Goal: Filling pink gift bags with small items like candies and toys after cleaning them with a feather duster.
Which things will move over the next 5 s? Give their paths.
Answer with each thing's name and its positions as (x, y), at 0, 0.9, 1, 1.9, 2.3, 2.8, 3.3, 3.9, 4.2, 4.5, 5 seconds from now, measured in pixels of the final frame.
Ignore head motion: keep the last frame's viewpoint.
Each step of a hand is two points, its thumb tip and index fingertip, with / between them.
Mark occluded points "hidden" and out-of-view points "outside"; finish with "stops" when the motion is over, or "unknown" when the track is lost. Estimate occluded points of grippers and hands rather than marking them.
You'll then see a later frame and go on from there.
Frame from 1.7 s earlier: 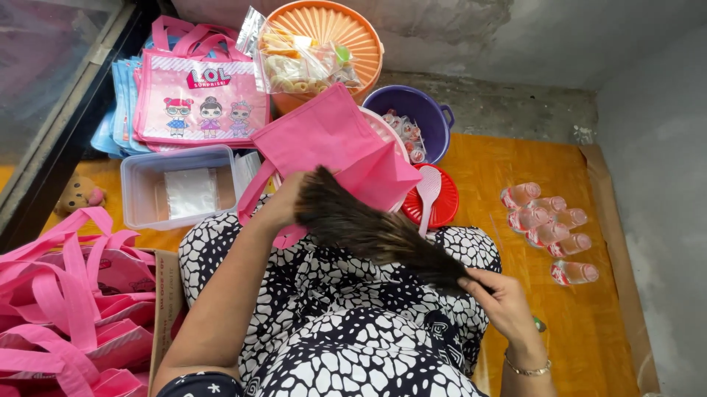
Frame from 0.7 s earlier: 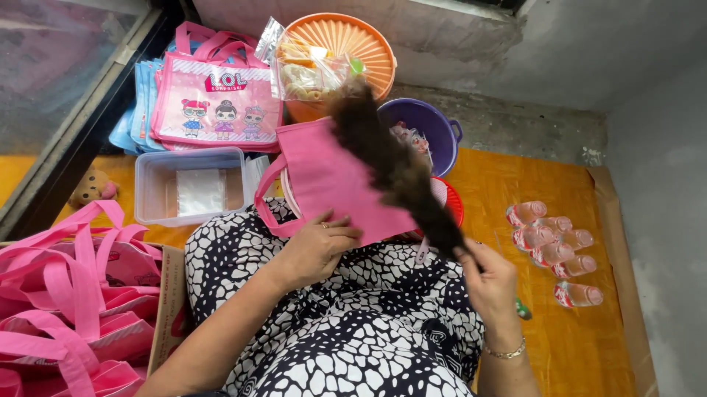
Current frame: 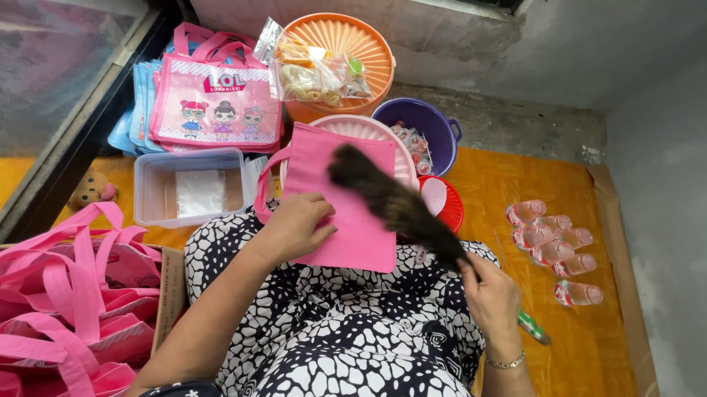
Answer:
brown feather duster: (407, 213) (457, 203) (458, 203) (464, 201) (468, 195) (452, 185) (479, 180) (387, 168) (448, 138) (488, 139) (457, 169)
pink LOL gift bag: (342, 204) (348, 204) (348, 204) (354, 211) (354, 223) (350, 227) (354, 228) (366, 235) (361, 234) (358, 168) (331, 187)
left hand: (329, 229)/(328, 216) (346, 173)/(351, 140) (345, 174)/(357, 124) (355, 147)/(352, 148) (354, 168)/(354, 169) (353, 184)/(353, 182) (367, 190)/(365, 192) (376, 245)/(368, 246) (369, 227)/(363, 231) (373, 127)/(363, 150) (361, 196)/(358, 202)
right hand: (465, 265)/(466, 253) (500, 273)/(506, 264) (500, 272)/(507, 265) (503, 274)/(508, 265) (507, 274)/(509, 266) (498, 258)/(500, 247) (515, 263)/(518, 249) (474, 219)/(470, 212) (505, 221)/(500, 217) (536, 239)/(536, 230) (472, 284)/(477, 267)

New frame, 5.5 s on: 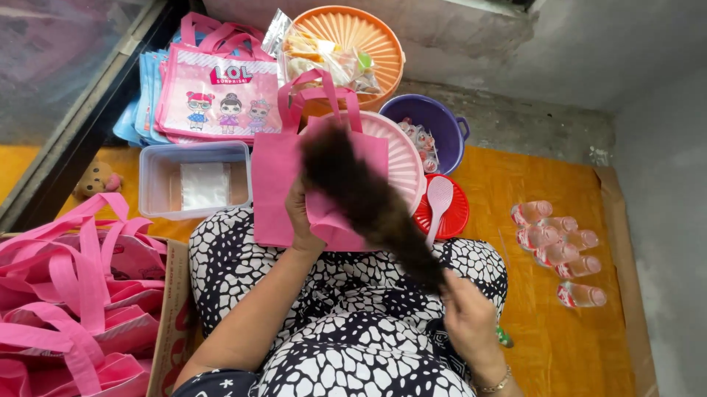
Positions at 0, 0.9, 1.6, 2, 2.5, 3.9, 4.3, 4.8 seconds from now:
brown feather duster: (381, 215) (503, 166) (495, 185) (491, 187) (404, 247) (456, 190) stops
pink LOL gift bag: (315, 193) (337, 181) (353, 181) (353, 179) (375, 180) (351, 200) (354, 202) (350, 207)
left hand: (327, 190)/(321, 167) (373, 165)/(378, 168) (380, 237)/(373, 220) (381, 214)/(373, 214) (369, 174)/(369, 179) (343, 248)/(361, 229) (349, 247)/(368, 231) (346, 261)/(367, 233)
right hand: (447, 293)/(443, 269) (518, 262)/(523, 243) (511, 278)/(513, 266) (513, 282)/(517, 268) (481, 298)/(479, 284) (496, 246)/(496, 243) (421, 191)/(432, 165) (407, 188)/(416, 181)

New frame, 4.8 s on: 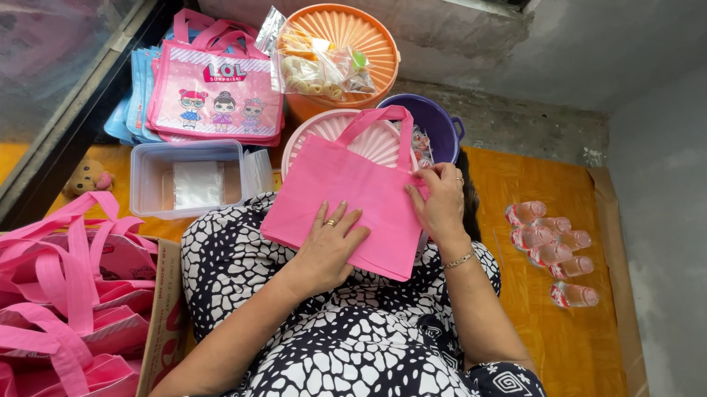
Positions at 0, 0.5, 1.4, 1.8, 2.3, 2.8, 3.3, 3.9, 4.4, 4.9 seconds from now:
pink LOL gift bag: (348, 204) (368, 217) (310, 189) (318, 177) (343, 193) (336, 209) (352, 200) (352, 246) (342, 247) (349, 252)
left hand: (344, 258)/(365, 230) (361, 238)/(360, 224) (368, 236)/(363, 252) (402, 241)/(391, 255) (390, 234)/(374, 242) (373, 239)/(370, 241) (343, 268)/(331, 274) (326, 244)/(312, 200) (296, 224)/(319, 212) (302, 241)/(303, 237)
right hand: (406, 186)/(415, 179) (416, 196)/(423, 201) (402, 241)/(412, 230) (417, 247)/(428, 196) (406, 245)/(416, 206) (393, 210)/(385, 213) (423, 159)/(419, 166) (381, 201)/(381, 198) (445, 174)/(428, 181) (423, 134)/(403, 132)

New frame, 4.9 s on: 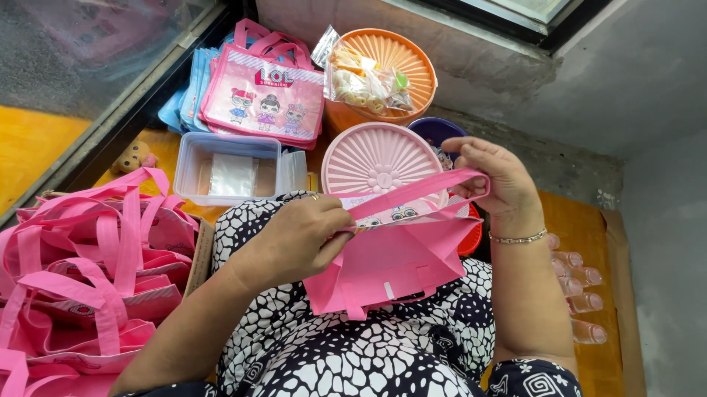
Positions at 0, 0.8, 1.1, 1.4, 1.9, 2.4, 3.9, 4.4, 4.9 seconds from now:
pink LOL gift bag: (387, 251) (390, 230) (389, 163) (380, 147) (354, 191) (454, 159) (413, 194) (409, 223) (397, 200)
left hand: (347, 234)/(347, 231) (341, 185)/(335, 190) (335, 162)/(329, 161) (343, 173)/(338, 169) (314, 178)/(315, 147) (397, 178)/(410, 163) (342, 147)/(359, 130) (352, 174)/(376, 154) (334, 167)/(353, 141)
right hand: (465, 150)/(446, 147) (454, 176)/(466, 155) (451, 207)/(498, 166) (361, 237)/(384, 199) (370, 277)/(375, 268) (437, 255)/(440, 248) (438, 250)/(432, 215) (390, 207)/(387, 198) (387, 221)/(389, 161)

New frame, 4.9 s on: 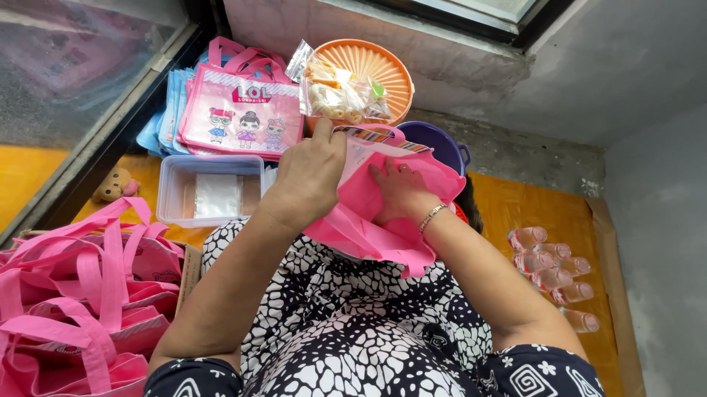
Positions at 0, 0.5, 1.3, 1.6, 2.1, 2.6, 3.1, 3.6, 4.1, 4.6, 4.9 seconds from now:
pink LOL gift bag: (381, 204) (392, 202) (396, 192) (398, 185) (398, 180) (400, 177) (401, 176) (398, 178) (399, 190) stops
clear packet of colourful jelly cups: (372, 94) (372, 94) (372, 94) (372, 94) (374, 87) (372, 88) (382, 73) (450, 68) (430, 216) (374, 229) (376, 218)
left hand: (315, 178)/(332, 150) (330, 212)/(342, 151) (326, 203)/(345, 153) (325, 199)/(346, 153) (332, 207)/(350, 162) (333, 215)/(354, 162) (338, 215)/(354, 164) (340, 191)/(352, 141) (347, 200)/(366, 145) (344, 205)/(366, 150) (347, 202)/(365, 155)
right hand: (374, 226)/(372, 165) (374, 225)/(362, 192) (440, 153)/(463, 140) (453, 98)/(458, 97) (383, 100)/(380, 65) (380, 91)/(376, 62) (379, 71)/(381, 64) (470, 52)/(452, 39) (443, 219)/(409, 185) (405, 240)/(372, 235) (424, 249)/(384, 227)

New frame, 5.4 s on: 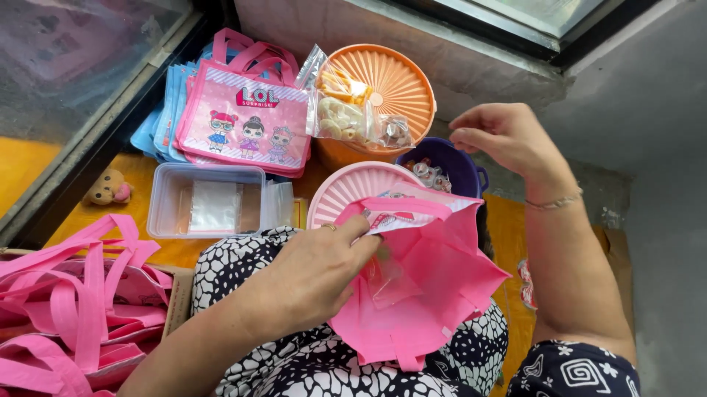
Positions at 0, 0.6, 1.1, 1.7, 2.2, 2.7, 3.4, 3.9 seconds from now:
pink LOL gift bag: (414, 276) (396, 248) (394, 253) (409, 278) (405, 292) (409, 280) (414, 244) (413, 233)
clear packet of pale ring snacks: (340, 119) (327, 112) (335, 100) (546, 286) (396, 237) (403, 232) stops
left hand: (345, 273)/(366, 245) (347, 266)/(366, 239) (344, 268)/(362, 238) (349, 270)/(373, 214) (361, 288)/(385, 213) (360, 285)/(381, 216) (348, 268)/(372, 233) (352, 261)/(377, 225)
right hand: (460, 137)/(455, 131) (329, 136)/(336, 100) (339, 113)/(339, 96) (581, 300)/(557, 258) (412, 240)/(400, 210) (428, 243)/(440, 193) (398, 136)/(408, 100) (384, 133)/(383, 98)

